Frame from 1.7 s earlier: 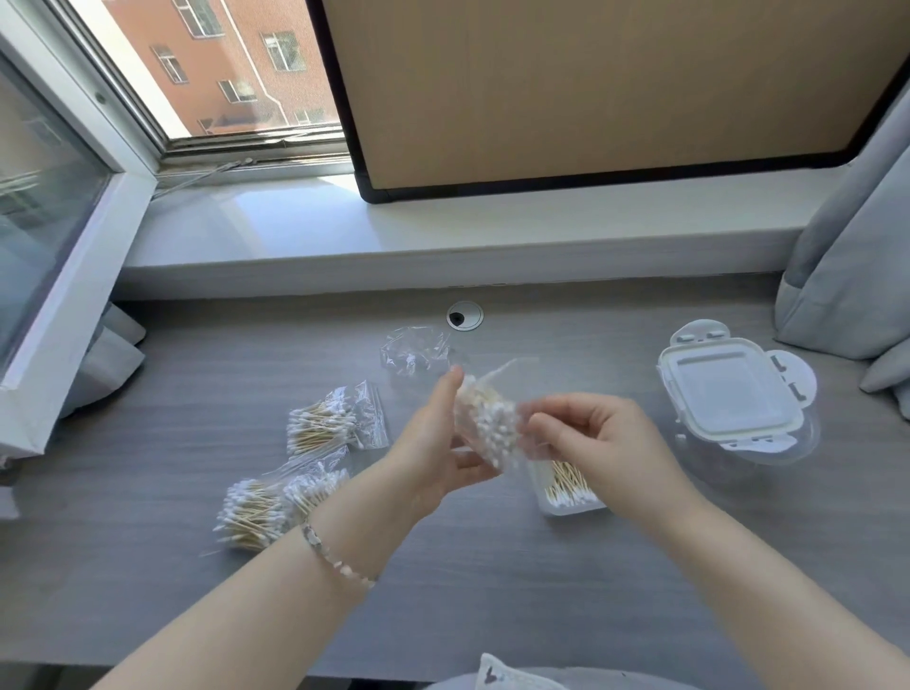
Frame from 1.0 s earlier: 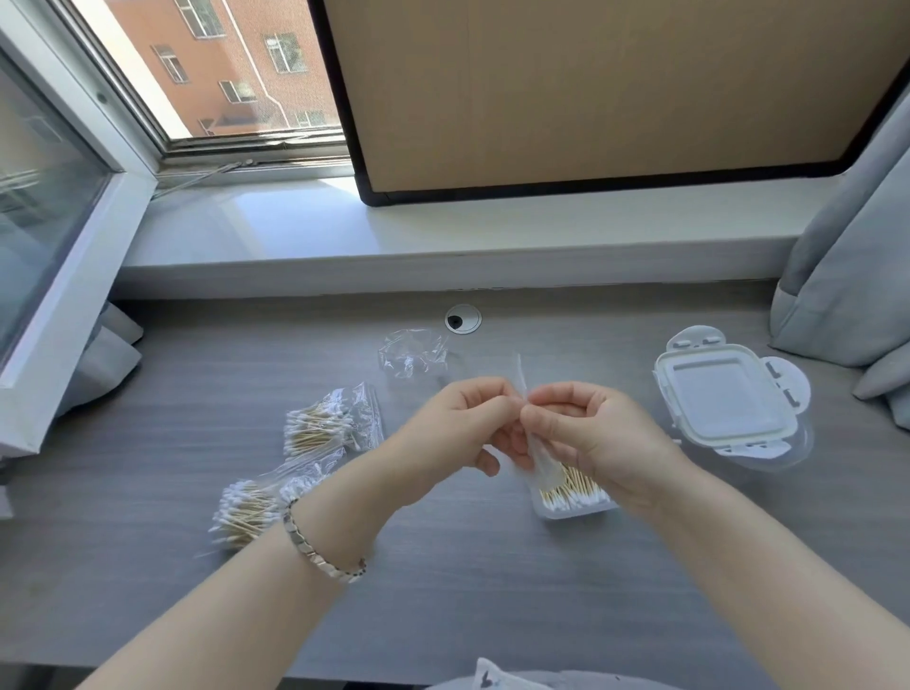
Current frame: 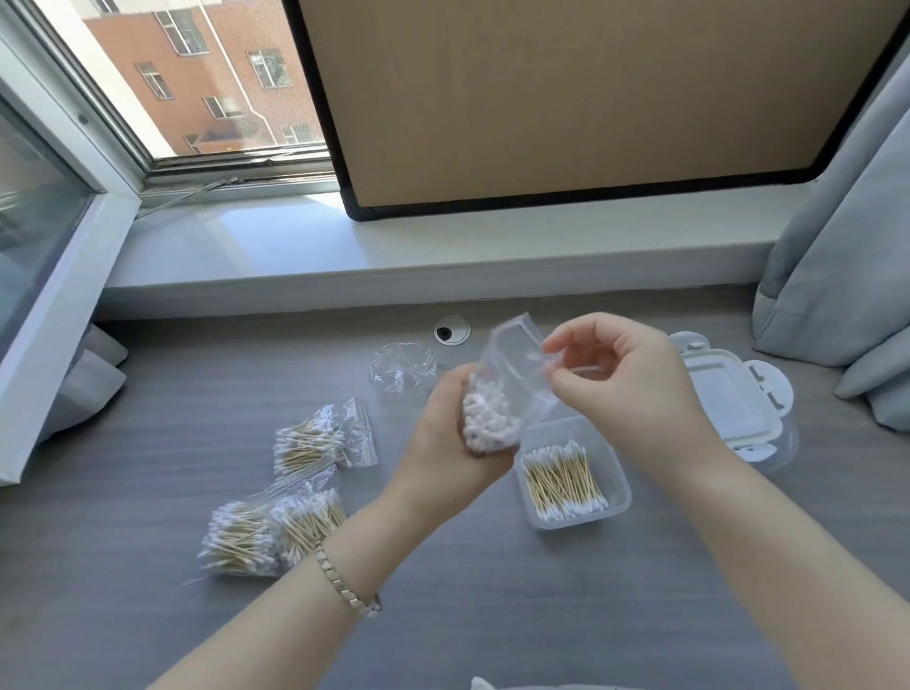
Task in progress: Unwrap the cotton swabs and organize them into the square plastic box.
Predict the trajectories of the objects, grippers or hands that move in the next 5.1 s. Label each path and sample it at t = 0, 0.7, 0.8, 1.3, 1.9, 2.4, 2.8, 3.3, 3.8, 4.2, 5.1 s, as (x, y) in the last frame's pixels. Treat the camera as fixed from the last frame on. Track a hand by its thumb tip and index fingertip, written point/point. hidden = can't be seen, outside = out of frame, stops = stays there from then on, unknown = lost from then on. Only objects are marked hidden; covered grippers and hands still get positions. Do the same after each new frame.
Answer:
clear zip bag of cotton swabs: (502, 393) (517, 445) (518, 447) (532, 451) (521, 454) (534, 451) (543, 433) (562, 457) (532, 464) (435, 479) (411, 511)
bunch of cotton swabs: hidden hidden hidden hidden (582, 431) (586, 419) (596, 399) (617, 377) (645, 403) (632, 412) (657, 399)
left hand: (520, 445)/(499, 374) (509, 473)/(527, 372) (509, 473)/(522, 371) (504, 475)/(524, 382) (509, 483)/(502, 404) (538, 471)/(522, 410) (551, 455)/(541, 396) (564, 479)/(547, 446) (515, 496)/(507, 463) (430, 512)/(416, 463) (563, 470)/(561, 507)
right hand: (546, 369)/(538, 358) (517, 467)/(505, 435) (519, 467)/(506, 439) (510, 460)/(508, 429) (548, 434)/(547, 420) (532, 427)/(558, 401) (540, 380)/(551, 391) (568, 345)/(586, 363) (644, 341)/(669, 373) (627, 352)/(657, 386) (652, 348)/(670, 373)

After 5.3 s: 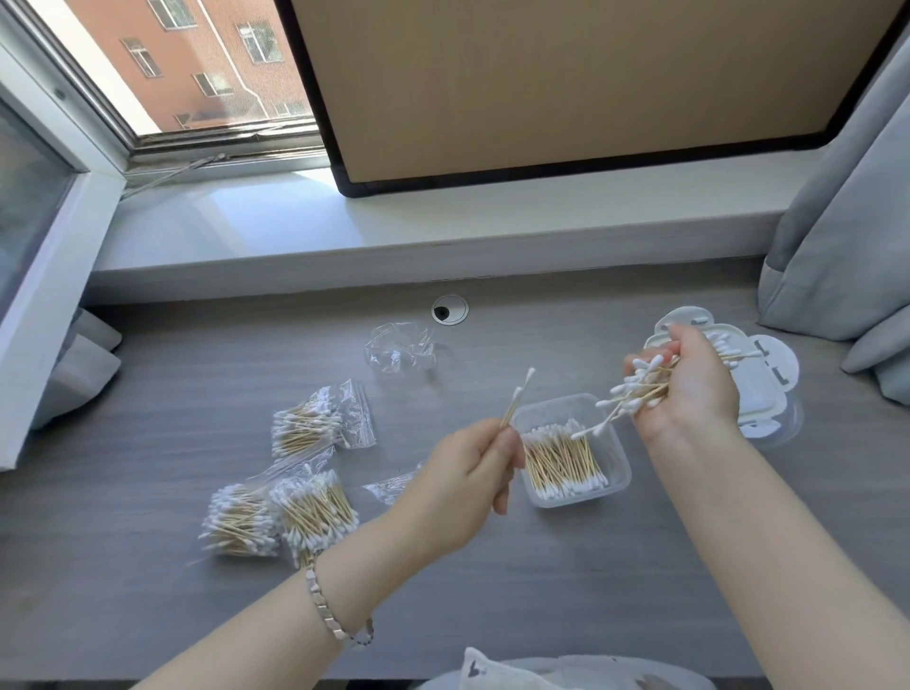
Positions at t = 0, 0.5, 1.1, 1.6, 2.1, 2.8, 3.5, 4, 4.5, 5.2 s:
bunch of cotton swabs: (665, 374) (646, 381) (598, 411) (577, 418) (612, 338) (593, 366) (592, 507) (617, 644) (622, 645) (541, 449)
left hand: (511, 427)/(523, 468) (584, 426)/(592, 462) (508, 382)/(515, 418) (546, 428)/(547, 410) (520, 386)/(585, 400) (534, 370)/(588, 357) (578, 427)/(604, 413) (615, 554)/(642, 562) (632, 565)/(661, 578) (528, 439)/(515, 431)
right hand: (662, 326)/(685, 353) (631, 343)/(650, 362) (588, 327)/(595, 377) (549, 365)/(561, 392) (603, 266)/(603, 293) (537, 338)/(587, 304) (527, 497)/(549, 497) (553, 634)/(560, 621) (565, 618)/(570, 616) (523, 438)/(554, 426)

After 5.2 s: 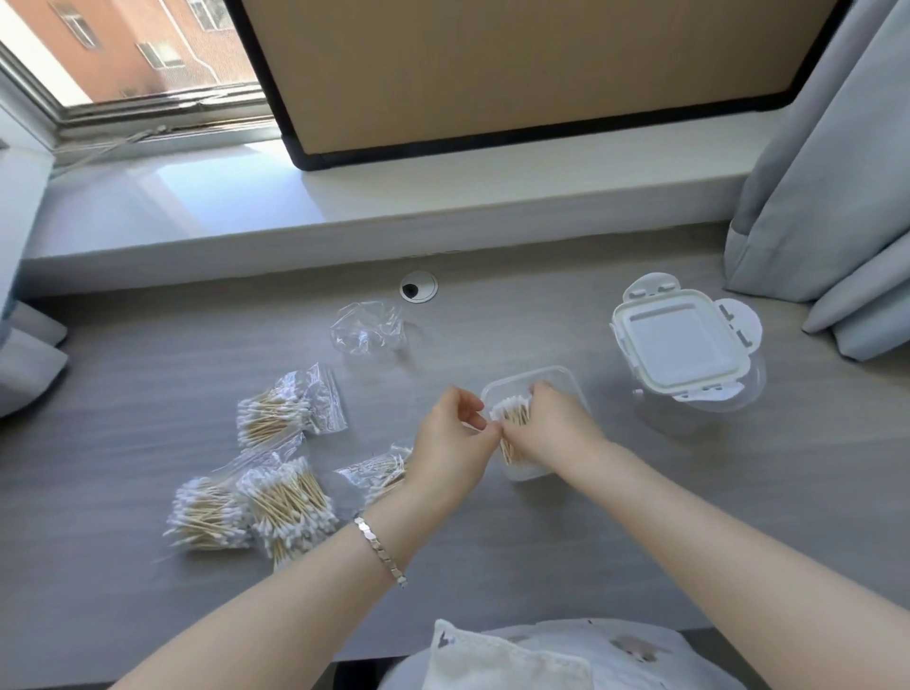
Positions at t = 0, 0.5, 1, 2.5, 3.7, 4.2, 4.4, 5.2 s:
clear zip bag of cotton swabs: (380, 471) (380, 471) (422, 439) (520, 406) (525, 405) (502, 418) (501, 417) (508, 401)
bunch of cotton swabs: hidden hidden hidden (581, 393) (670, 370) (582, 432) (577, 435) (585, 432)
left hand: (499, 414)/(485, 407) (488, 428)/(473, 396) (401, 465)/(398, 426) (514, 433)/(518, 403) (514, 439)/(523, 419) (496, 437)/(491, 396) (501, 436)/(489, 398) (477, 409)/(486, 413)
right hand: (495, 414)/(527, 400) (506, 428)/(509, 434) (519, 416)/(502, 418) (524, 387)/(548, 354) (614, 320)/(629, 327) (514, 409)/(553, 432) (511, 412)/(543, 439) (545, 378)/(569, 425)

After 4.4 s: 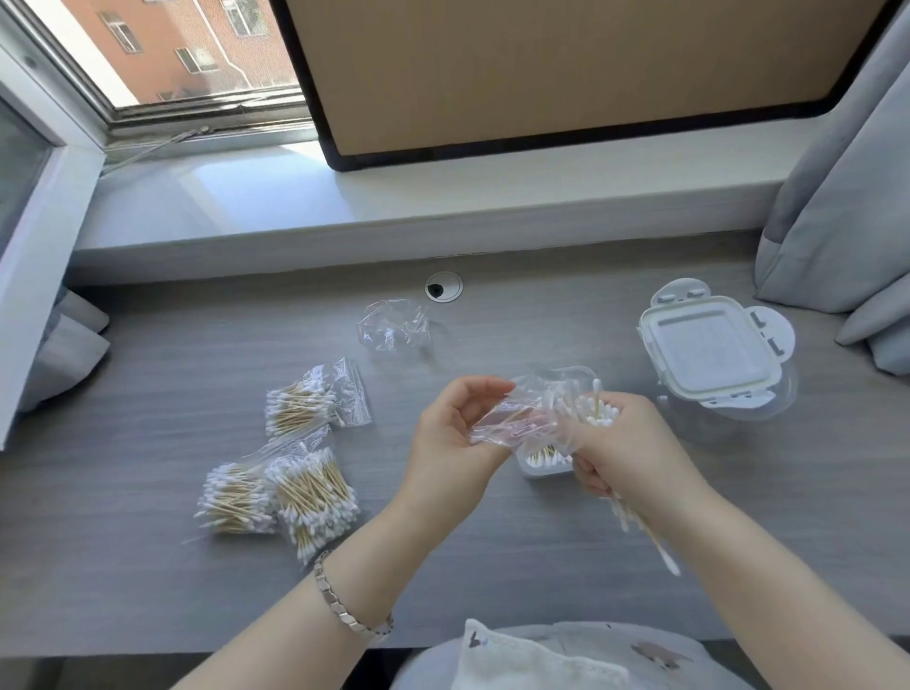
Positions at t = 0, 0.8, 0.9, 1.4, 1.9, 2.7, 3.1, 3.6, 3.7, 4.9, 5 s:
clear zip bag of cotton swabs: (526, 415) (534, 400) (527, 393) (532, 436) (458, 442) (411, 432) stops
bunch of cotton swabs: (604, 434) (612, 432) (611, 435) (605, 429) (623, 423) (590, 351) (598, 371) (589, 609) (588, 611) (542, 429) (545, 428)
left hand: (527, 433)/(517, 395) (503, 405)/(513, 409) (486, 394)/(493, 402) (505, 423)/(525, 364) (468, 387)/(470, 401) (529, 346)/(598, 332) (557, 351)/(608, 347) (586, 521)/(615, 533) (588, 529)/(617, 543) (518, 419)/(506, 398) (520, 420)/(507, 397)
right hand: (538, 410)/(570, 436) (572, 377)/(596, 424) (568, 385)/(596, 434) (559, 420)/(600, 450) (569, 392)/(588, 423) (537, 321)/(573, 311) (526, 341)/(574, 374) (542, 596)/(534, 581) (535, 610)/(531, 596) (563, 406)/(572, 371) (565, 399)/(566, 386)

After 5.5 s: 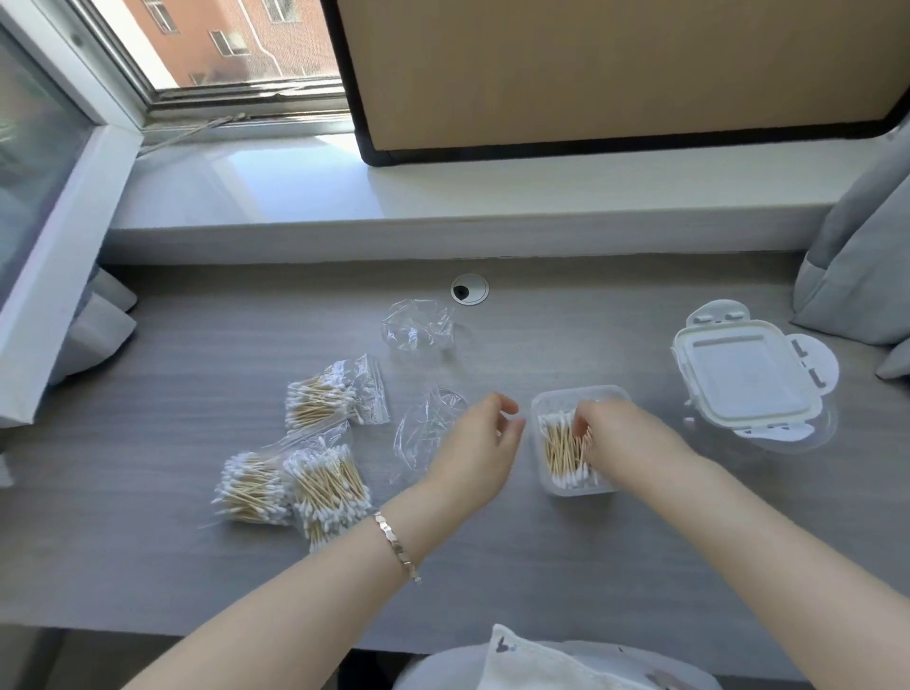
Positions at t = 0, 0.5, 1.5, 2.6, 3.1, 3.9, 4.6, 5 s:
clear zip bag of cotton swabs: (328, 488) (336, 500) (521, 435) (514, 439) (541, 419) (507, 374) (521, 436) (531, 450)
left hand: (514, 415)/(514, 409) (309, 431)/(327, 430) (533, 391)/(538, 395) (536, 417)/(529, 407) (559, 442)/(546, 427) (531, 439)/(480, 320) (520, 463)/(547, 367) (523, 475)/(522, 423)
right hand: (595, 434)/(574, 423) (515, 445)/(506, 432) (522, 413)/(512, 403) (528, 422)/(522, 416) (536, 430)/(509, 421) (555, 339)/(541, 355) (525, 438)/(536, 456) (516, 472)/(524, 465)

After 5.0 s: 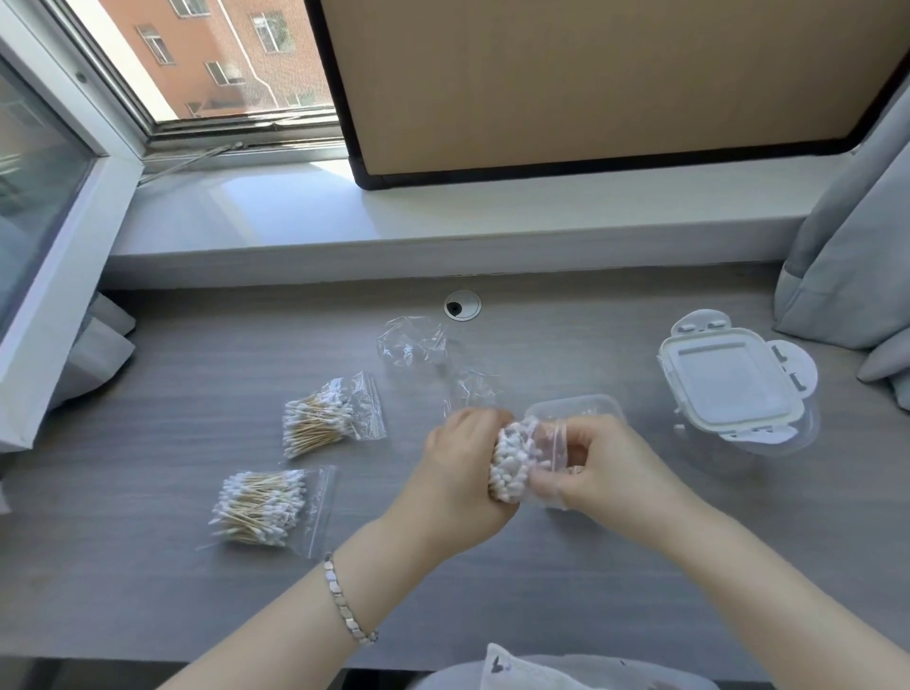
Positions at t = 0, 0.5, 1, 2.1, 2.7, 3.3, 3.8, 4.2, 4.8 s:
clear zip bag of cotton swabs: (523, 458) (523, 455) (524, 433) (527, 446) (438, 475) (415, 490) stops
bunch of cotton swabs: hidden hidden (592, 397) (604, 382) (596, 399) (586, 393) (648, 388) (593, 427) (685, 369)
left hand: (517, 484)/(514, 434) (514, 485)/(514, 429) (528, 463)/(516, 437) (535, 472)/(515, 458) (443, 493)/(439, 463) (596, 475)/(585, 426) (582, 458)/(558, 493) (570, 445)/(574, 478) (558, 395)/(587, 408)
right hand: (510, 481)/(517, 473) (533, 459)/(538, 468) (566, 409)/(564, 376) (607, 317)/(611, 345) (585, 335)/(624, 364) (569, 330)/(592, 345) (660, 309)/(686, 333) (577, 363)/(586, 396) (667, 308)/(697, 336)

